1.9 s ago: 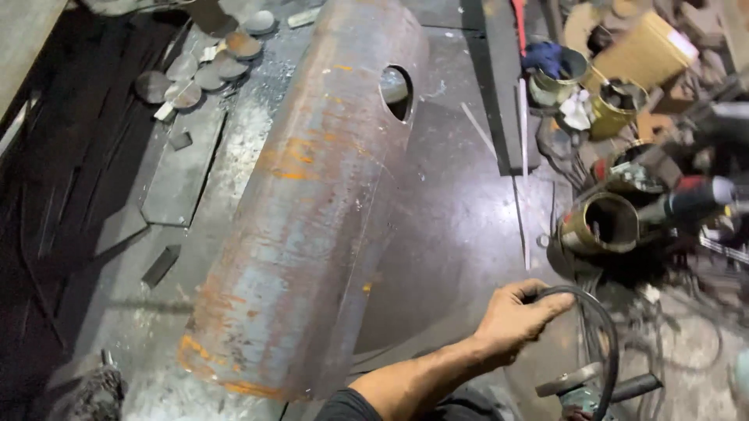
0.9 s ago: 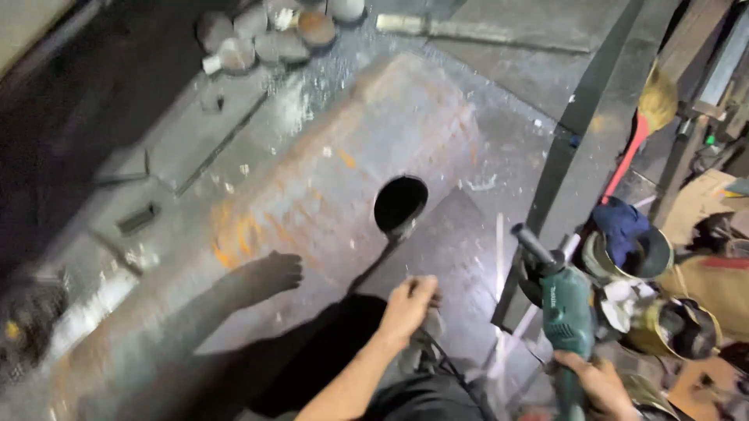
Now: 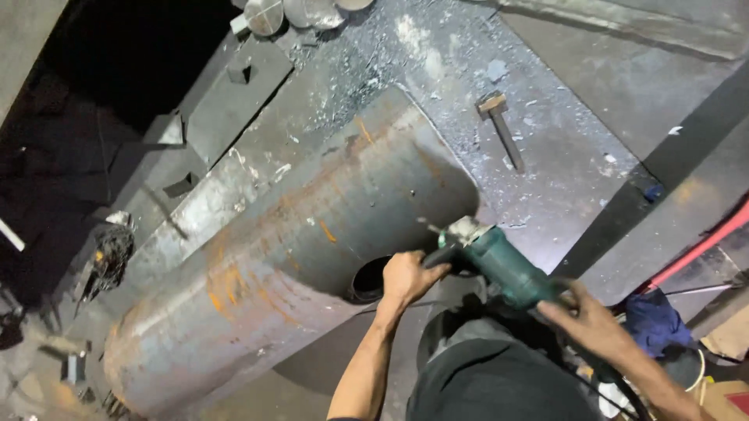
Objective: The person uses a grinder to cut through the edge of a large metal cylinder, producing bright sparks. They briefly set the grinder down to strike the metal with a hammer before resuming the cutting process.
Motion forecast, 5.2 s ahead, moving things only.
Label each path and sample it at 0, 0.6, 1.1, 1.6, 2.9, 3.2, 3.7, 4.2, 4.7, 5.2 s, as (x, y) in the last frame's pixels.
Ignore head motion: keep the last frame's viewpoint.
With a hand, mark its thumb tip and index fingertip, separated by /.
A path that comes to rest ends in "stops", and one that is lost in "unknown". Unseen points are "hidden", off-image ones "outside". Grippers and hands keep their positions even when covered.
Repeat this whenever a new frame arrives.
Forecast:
green angle grinder with black cord: (501, 264) (574, 192) (560, 170) (548, 159) (531, 154) (535, 156) (541, 157) (538, 160) (540, 166) (532, 172)
left hand: (449, 267)/(428, 264) (525, 196)/(499, 198) (515, 163)/(490, 170) (510, 163)/(487, 175) (498, 159)/(471, 170) (502, 156)/(477, 171) (505, 154)/(479, 166) (506, 164)/(479, 183) (503, 159)/(476, 169) (504, 161)/(478, 171)
right hand: (543, 306)/(556, 280) (623, 215)/(613, 218) (603, 188)/(591, 194) (594, 176)/(585, 200) (574, 169)/(564, 168) (581, 174)/(570, 183) (581, 168)/(565, 175) (577, 172)/(561, 179) (577, 180)/(558, 187) (565, 192)/(557, 219)

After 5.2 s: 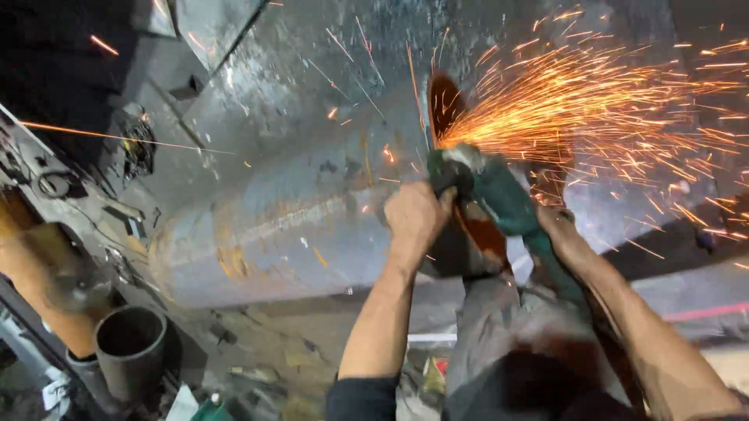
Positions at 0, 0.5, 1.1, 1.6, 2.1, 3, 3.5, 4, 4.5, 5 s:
green angle grinder with black cord: (500, 195) (503, 205) (486, 185) (487, 190) (497, 199) (488, 194) (490, 208) (506, 212) (511, 227) (503, 223)
left hand: (456, 198)/(428, 205) (464, 176)/(445, 176) (457, 164)/(434, 166) (460, 172)/(439, 173) (448, 202)/(423, 205) (435, 197)/(410, 208) (439, 221)/(418, 224) (448, 223)/(423, 233) (461, 229)/(435, 230) (452, 229)/(427, 217)
right hand: (542, 212)/(528, 237) (538, 215)/(517, 227) (521, 207)/(502, 229) (519, 209)/(495, 241) (531, 216)/(521, 220) (529, 213)/(525, 191) (541, 230)/(544, 213) (554, 237)/(552, 223) (551, 251)/(540, 242) (540, 244)/(526, 244)

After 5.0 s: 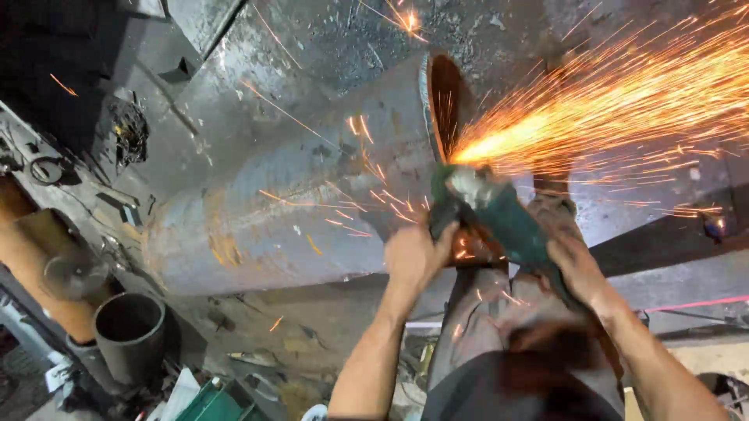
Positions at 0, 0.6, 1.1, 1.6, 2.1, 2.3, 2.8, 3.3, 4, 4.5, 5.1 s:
green angle grinder with black cord: (507, 221) (505, 227) (506, 219) (514, 216) (505, 204) (513, 229) (506, 216) (501, 209) (508, 222) (506, 231) (506, 229)
left hand: (454, 228)/(428, 216) (462, 229)/(432, 234) (456, 222)/(426, 226) (460, 240)/(433, 235) (446, 223)/(422, 230) (459, 245)/(435, 247) (454, 224)/(427, 226) (451, 222)/(425, 227) (457, 231)/(431, 229) (454, 235)/(426, 235) (458, 230)/(429, 232)
right hand: (546, 243)/(531, 243) (547, 249)/(529, 262) (546, 241)/(532, 243) (562, 244)/(566, 224) (556, 227)/(559, 208) (559, 254)/(555, 237) (549, 241)/(536, 237) (548, 235)/(547, 245) (543, 237)/(532, 248) (548, 252)/(534, 248) (549, 247)/(534, 262)

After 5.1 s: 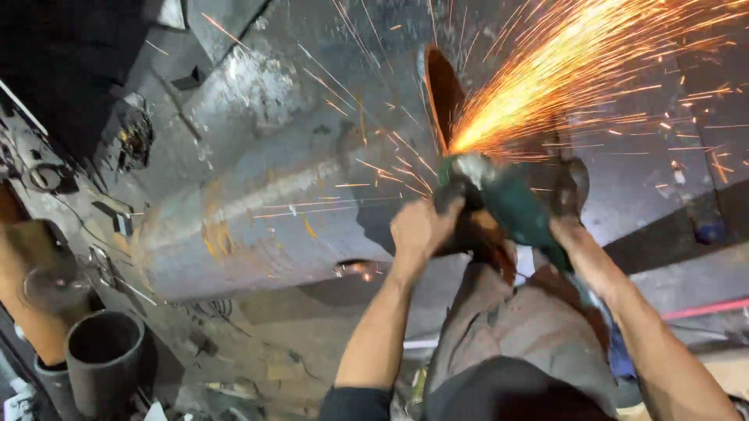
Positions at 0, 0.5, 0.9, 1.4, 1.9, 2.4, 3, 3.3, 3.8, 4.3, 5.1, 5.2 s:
green angle grinder with black cord: (511, 203) (514, 207) (512, 219) (510, 206) (511, 206) (516, 214) (507, 196) (512, 216) (514, 211) (506, 213) (504, 229) (504, 228)
left hand: (462, 200)/(434, 206) (463, 203)/(441, 203) (464, 217)/(437, 223) (459, 203)/(437, 196) (462, 194)/(436, 196) (472, 203)/(445, 207) (456, 188)/(425, 195) (465, 209)/(442, 206) (467, 201)/(437, 207) (458, 204)/(430, 210) (468, 210)/(436, 214) (465, 208)/(434, 214)
right hand: (556, 224)/(542, 242) (556, 223)/(538, 229) (553, 244)/(545, 235) (547, 228)/(536, 242) (548, 226)/(532, 243) (555, 235)/(536, 242) (545, 221)/(530, 241) (549, 238)/(530, 250) (548, 230)/(533, 251) (544, 232)/(528, 251) (536, 245)/(517, 263) (535, 240)/(517, 257)

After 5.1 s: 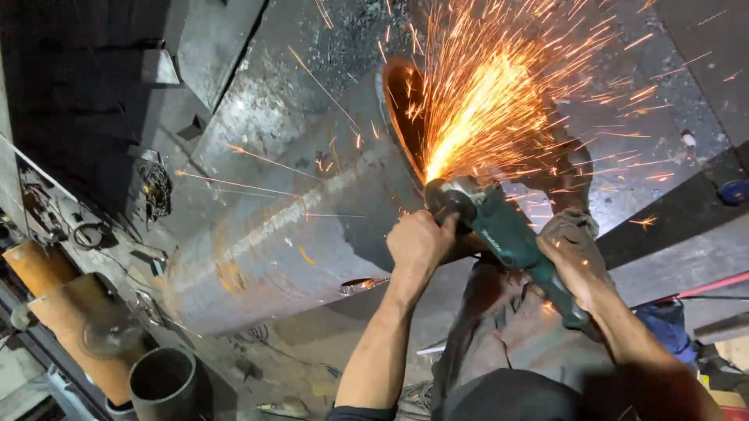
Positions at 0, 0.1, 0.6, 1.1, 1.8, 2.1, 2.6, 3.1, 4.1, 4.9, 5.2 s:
green angle grinder with black cord: (500, 228) (500, 226) (493, 218) (493, 218) (500, 229) (509, 246) (501, 223) (490, 209) (444, 226) (502, 201) (530, 221)
left hand: (456, 216)/(427, 225) (454, 215)/(425, 226) (446, 209)/(417, 221) (442, 202)/(417, 214) (450, 219)/(426, 223) (458, 239)/(433, 247) (447, 233)/(427, 233) (436, 226)/(417, 231) (407, 199)/(389, 193) (450, 221)/(427, 213) (475, 229)/(449, 234)
right hand: (538, 238)/(523, 260) (537, 233)/(524, 253) (529, 225)/(514, 251) (525, 225)/(510, 248) (538, 238)/(527, 262) (549, 256)/(536, 277) (546, 244)/(535, 246) (536, 229)/(535, 221) (498, 111)/(496, 110) (552, 218)/(551, 208) (571, 242)/(558, 240)

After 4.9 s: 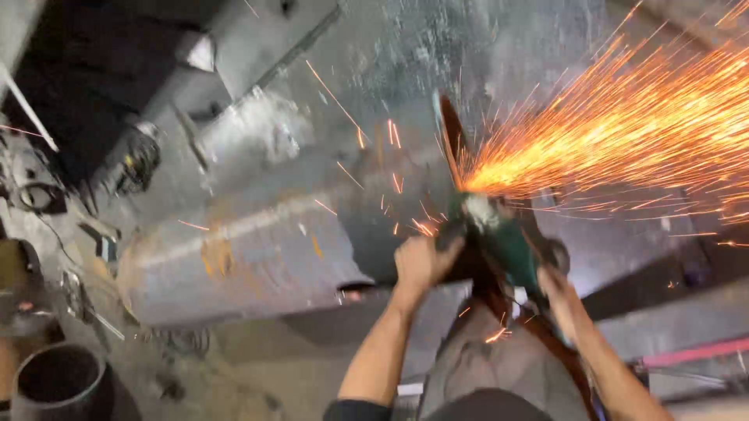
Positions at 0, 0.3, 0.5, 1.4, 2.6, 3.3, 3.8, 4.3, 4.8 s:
green angle grinder with black cord: (503, 240) (523, 264) (512, 254) (511, 236) (523, 262) (532, 258) (529, 268) (525, 267) (519, 265)
left hand: (461, 242)/(438, 233) (481, 255)/(454, 256) (470, 245)/(445, 240) (463, 238)/(439, 244) (478, 264)/(454, 259) (484, 257)/(460, 260) (481, 272)/(457, 272) stops
right hand: (541, 266)/(538, 260) (550, 292)/(537, 290) (542, 283)/(541, 276) (549, 268)/(548, 255) (558, 291)/(553, 278) (566, 289)/(563, 279) (562, 293)/(565, 280) (558, 293)/(564, 281) (554, 289)/(555, 277)

